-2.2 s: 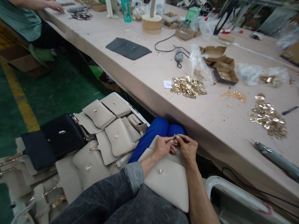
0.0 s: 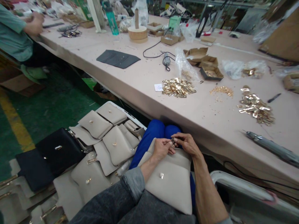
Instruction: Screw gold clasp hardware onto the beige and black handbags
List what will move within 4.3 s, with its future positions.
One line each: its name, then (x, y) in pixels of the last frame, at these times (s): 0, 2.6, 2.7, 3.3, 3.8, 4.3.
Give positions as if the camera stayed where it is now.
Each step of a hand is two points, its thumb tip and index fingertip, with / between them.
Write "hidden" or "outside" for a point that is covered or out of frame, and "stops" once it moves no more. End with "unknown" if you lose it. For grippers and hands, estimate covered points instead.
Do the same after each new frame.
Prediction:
beige handbag: (167, 177) hidden (184, 157) (176, 160) stops
gray electric screwdriver: (271, 146) (262, 140) (275, 143) (260, 126) (255, 124) (254, 123)
right hand: (174, 141)/(171, 139) outside outside (286, 115)/(280, 121) (275, 114)/(265, 121) (274, 113)/(265, 121)

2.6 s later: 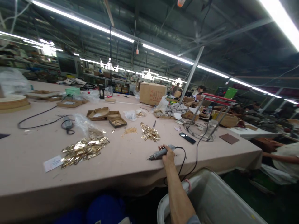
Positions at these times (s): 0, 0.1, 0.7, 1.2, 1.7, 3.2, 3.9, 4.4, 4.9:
gold clasp plate: hidden (103, 220) outside outside outside outside outside (101, 223) outside
gray electric screwdriver: (162, 152) (165, 150) (156, 144) (154, 144) (153, 143) (154, 144) (155, 144) (155, 144) (150, 162)
right hand: (168, 142)/(170, 146) (170, 142)/(172, 145) (158, 134)/(159, 138) (156, 135)/(156, 140) (155, 135)/(156, 140) (155, 136)/(156, 140) (156, 136)/(157, 140) (156, 135)/(157, 140) (151, 151)/(153, 153)

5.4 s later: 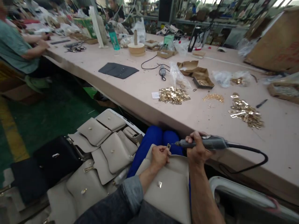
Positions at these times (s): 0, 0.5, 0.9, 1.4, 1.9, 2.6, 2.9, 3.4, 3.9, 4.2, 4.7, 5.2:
beige handbag: (166, 185) (166, 185) (165, 186) (165, 187) (164, 187) (167, 167) (168, 167) (169, 167) stops
gray electric screwdriver: (203, 143) (196, 142) (191, 141) (184, 140) (214, 142) (251, 124) (246, 125) (244, 124) (239, 122) stops
left hand: (169, 149)/(171, 153) (170, 148)/(171, 153) (170, 149)/(171, 154) (170, 151)/(171, 156) (170, 148)/(172, 153) (171, 148)/(170, 149) stops
right hand: (195, 132)/(198, 135) (187, 132)/(190, 133) (181, 132)/(184, 133) (172, 135)/(176, 138) (208, 136)/(210, 139) (261, 114)/(261, 120) (259, 116)/(254, 121) (251, 116)/(252, 120) (244, 113)/(245, 117) (244, 112)/(244, 116) (243, 113)/(244, 116) (246, 113)/(246, 117)

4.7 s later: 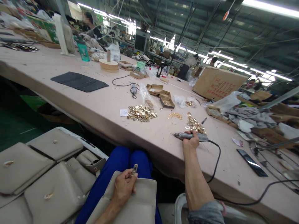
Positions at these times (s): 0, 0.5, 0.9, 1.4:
beige handbag: (133, 204) (133, 204) (133, 205) (129, 215)
gray electric screwdriver: (192, 137) (193, 138) (193, 138) (198, 144)
right hand: (193, 130)/(194, 132) (195, 130)/(195, 133) (195, 131)/(196, 133) (201, 137)/(203, 139)

